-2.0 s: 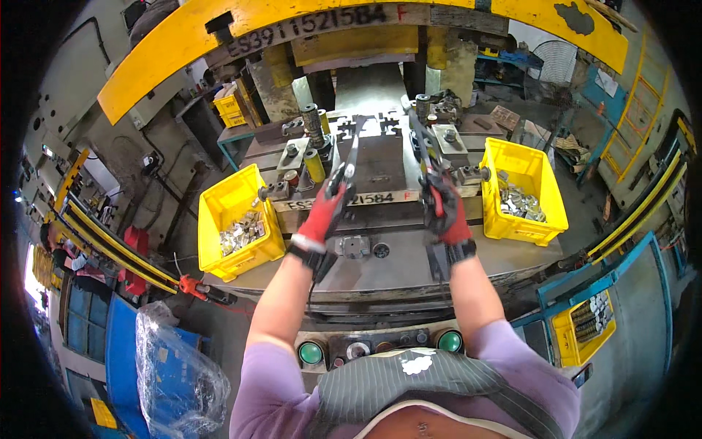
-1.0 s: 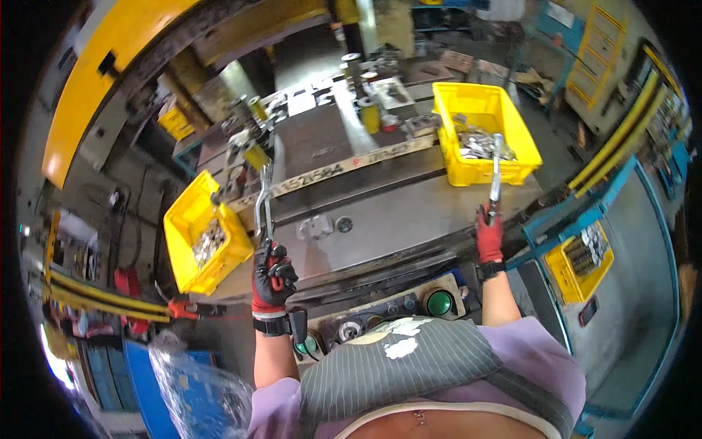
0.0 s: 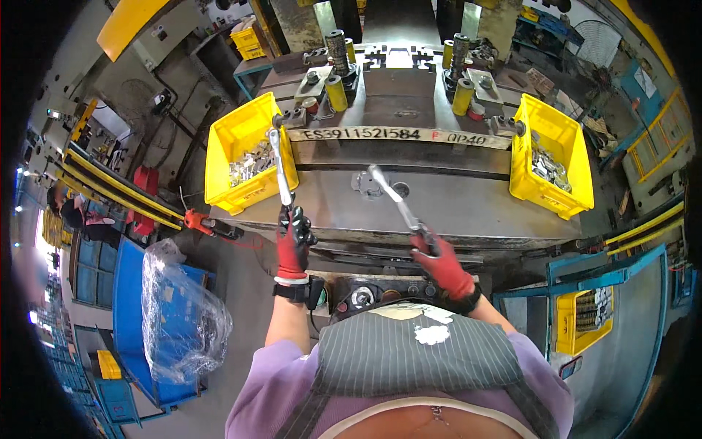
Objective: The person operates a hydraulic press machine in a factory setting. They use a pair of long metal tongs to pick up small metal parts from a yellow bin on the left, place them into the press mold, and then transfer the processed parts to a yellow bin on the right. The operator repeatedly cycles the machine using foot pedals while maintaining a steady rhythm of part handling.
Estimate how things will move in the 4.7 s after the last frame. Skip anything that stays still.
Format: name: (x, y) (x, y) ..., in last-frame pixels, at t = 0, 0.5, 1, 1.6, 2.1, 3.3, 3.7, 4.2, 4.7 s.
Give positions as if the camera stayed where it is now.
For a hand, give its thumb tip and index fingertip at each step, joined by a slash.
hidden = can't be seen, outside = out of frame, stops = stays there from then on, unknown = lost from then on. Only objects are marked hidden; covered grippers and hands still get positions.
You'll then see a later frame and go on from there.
long metal tongs: (282, 181) (268, 194) (277, 195) (246, 204) hidden (292, 274) (239, 266) (319, 190) (375, 82)
long metal tongs with red handle: (401, 205) (423, 95) (427, 69) (439, 86) (479, 291) (480, 279) (515, 213) (420, 75) (455, 110)
flat stamped metal plate: (369, 183) (395, 64) (399, 60) (400, 55) (400, 55) hidden hidden hidden hidden
left hand: (296, 214)/(294, 201) (285, 227)/(281, 211) (291, 227)/(290, 213) (262, 235)/(261, 223) (302, 302)/(300, 293) (309, 294)/(303, 292) (258, 281)/(258, 275) (325, 223)/(319, 207) (385, 100)/(382, 96)
right hand: (416, 253)/(423, 225) (434, 140)/(437, 124) (440, 86)/(442, 87) (449, 113)/(439, 111) (475, 304)/(481, 298) (471, 293)/(476, 291) (492, 245)/(506, 232) (427, 101)/(434, 88) (463, 164)/(475, 145)

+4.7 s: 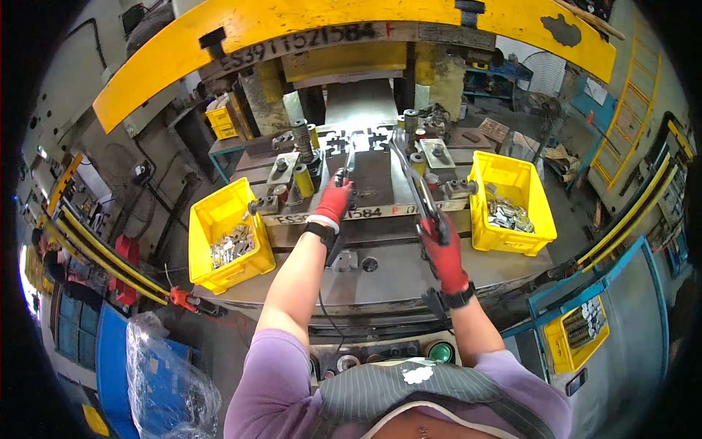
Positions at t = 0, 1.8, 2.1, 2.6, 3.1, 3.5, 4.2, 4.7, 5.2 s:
long metal tongs: (348, 165) (292, 257) (299, 272) (310, 272) (318, 272) (272, 276) (280, 346) stops
long metal tongs with red handle: (418, 187) (379, 282) (395, 174) (390, 145) (380, 157) (385, 158) (464, 337) stops
flat stamped metal plate: (344, 261) (348, 253) (364, 144) (366, 137) (365, 139) (364, 138) (364, 138) (364, 138) hidden
left hand: (357, 181)/(354, 177) (300, 292)/(294, 279) (308, 308)/(298, 290) (316, 309)/(309, 293) (321, 310)/(317, 300) (284, 305)/(285, 300) (296, 359)/(292, 363) stops
right hand: (428, 234)/(438, 214) (390, 310)/(393, 287) (412, 216)/(415, 192) (403, 160)/(406, 156) (389, 156)/(383, 163) (399, 170)/(390, 175) (449, 360)/(453, 348) stops

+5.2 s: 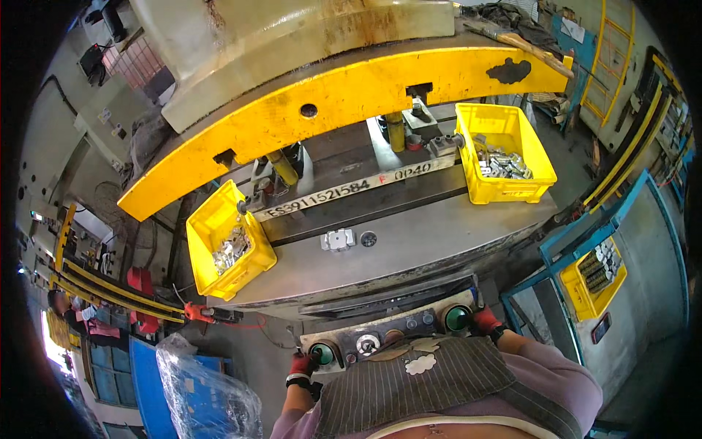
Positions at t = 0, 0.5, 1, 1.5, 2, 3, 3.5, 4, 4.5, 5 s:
long metal tongs: (295, 342) (237, 341) (279, 247) (337, 136) (307, 152) (275, 257) (288, 262) (295, 263) (258, 276) (283, 309)
long metal tongs with red handle: (477, 293) (449, 209) (354, 119) (450, 155) (516, 190) (370, 253) (359, 150) (356, 123) (355, 135) (498, 300)
flat stamped metal plate: (338, 239) (338, 239) (338, 239) (338, 239) (338, 239) (338, 239) (333, 125) (331, 118) stops
left hand: (317, 353)/(314, 356) (257, 349)/(262, 346) (295, 280)/(289, 268) (307, 165)/(306, 164) (307, 187)/(309, 191) (288, 288)/(290, 283) (303, 290)/(306, 290) (311, 293)/(310, 289) (280, 302)/(279, 296) (305, 353)/(303, 347)
right hand: (467, 314)/(472, 309) (449, 255)/(458, 234) (355, 144)/(356, 136) (433, 198)/(432, 183) (504, 221)/(514, 209) (392, 286)/(393, 267) (379, 186)/(380, 167) (367, 132)/(368, 136) (374, 144)/(367, 147) (484, 330)/(488, 318)

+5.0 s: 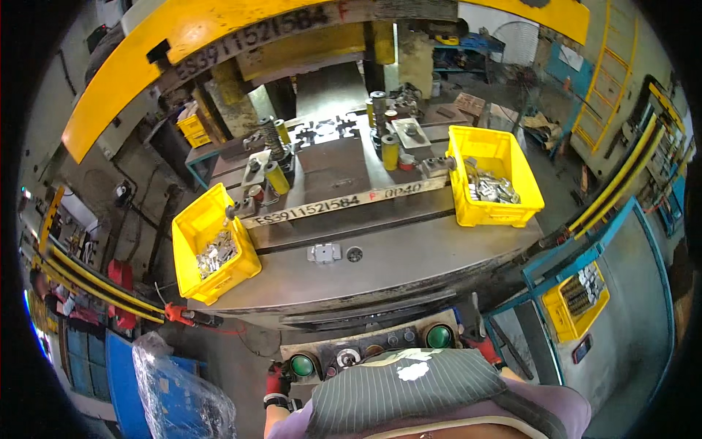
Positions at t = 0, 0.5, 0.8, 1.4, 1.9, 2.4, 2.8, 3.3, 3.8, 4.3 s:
long metal tongs: (261, 321) (278, 344) (279, 342) (263, 355) (255, 277) (304, 158) (299, 145) (245, 242) (213, 277) (293, 274)
long metal tongs with red handle: (478, 318) (458, 309) (459, 306) (483, 300) (339, 148) (358, 147) (479, 202) (492, 223) (366, 267) (352, 193)
flat stamped metal plate: (324, 252) (324, 252) (324, 252) (324, 252) (324, 252) (324, 252) (324, 252) (324, 252) (324, 252) (319, 160)
left hand: (283, 367)/(280, 361) (300, 365)/(283, 356) (299, 363)/(286, 356) (270, 364)/(272, 363) (271, 310)/(269, 302) (304, 188)/(302, 181) (301, 169)/(304, 169) (262, 275)/(258, 265) (236, 307)/(238, 303) (302, 311)/(294, 298)
right hand: (464, 347)/(469, 336) (446, 334)/(447, 328) (449, 339)/(448, 332) (465, 318)/(466, 313) (355, 186)/(361, 166) (369, 180)/(370, 167) (472, 245)/(481, 229) (481, 258)/(489, 248) (393, 305)/(392, 278) (377, 234)/(379, 208)

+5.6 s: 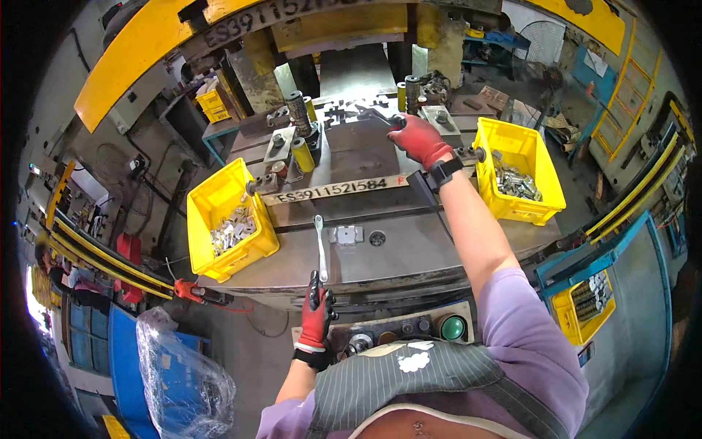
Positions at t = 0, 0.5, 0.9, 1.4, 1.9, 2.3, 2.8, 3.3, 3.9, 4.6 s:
long metal tongs: (321, 258) (320, 257) (255, 271) hidden hidden hidden hidden (272, 256) (333, 163) (341, 132)
long metal tongs with red handle: (382, 117) (371, 133) (407, 139) (439, 219) (456, 270) (463, 296) (443, 248) (396, 155) (396, 121) (518, 189)
left hand: (327, 297)/(320, 284) (328, 297)/(318, 281) (275, 308)/(272, 301) (307, 291)/(307, 284) (338, 289)/(336, 283) (318, 320)/(314, 315) (296, 352)/(292, 349) (287, 296)/(282, 286) (328, 201)/(323, 187) (334, 148)/(336, 148)
right hand: (389, 135)/(396, 124) (379, 131)/(371, 136) (413, 171)/(408, 173) (461, 326)/(463, 322) (456, 311)/(457, 308) (455, 316)/(456, 313) (482, 314)/(482, 311) (409, 197)/(418, 169) (406, 138)/(400, 137) (511, 231)/(516, 220)

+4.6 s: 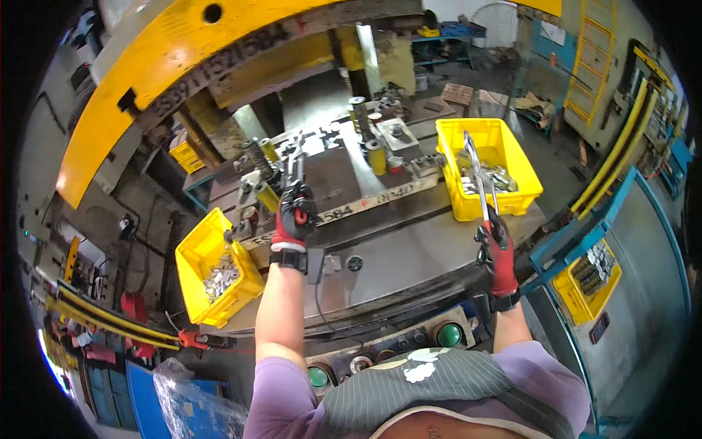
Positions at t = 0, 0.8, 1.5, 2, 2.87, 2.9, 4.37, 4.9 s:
long metal tongs: (296, 170) (231, 252) (266, 287) (224, 269) (216, 290) (224, 285) (264, 305) (276, 294)
long metal tongs with red handle: (483, 187) (503, 210) (356, 283) (358, 197) (328, 156) (330, 152) (406, 150) (473, 185)
flat stamped metal plate: (329, 264) (329, 264) (324, 266) (315, 159) (299, 145) (305, 145) (389, 107) hidden
left hand: (293, 187)/(294, 186) (257, 285)/(255, 277) (280, 316)/(281, 311) (248, 297)/(244, 295) (254, 315)/(246, 309) (260, 315)/(253, 308) (295, 334)/(288, 327) (309, 325)/(302, 316)
right hand: (483, 231)/(487, 218) (495, 242)/(502, 234) (381, 310)/(377, 285) (384, 243)/(385, 213) (360, 190)/(361, 168) (357, 178)/(359, 162) (411, 187)/(418, 168) (484, 215)/(490, 202)

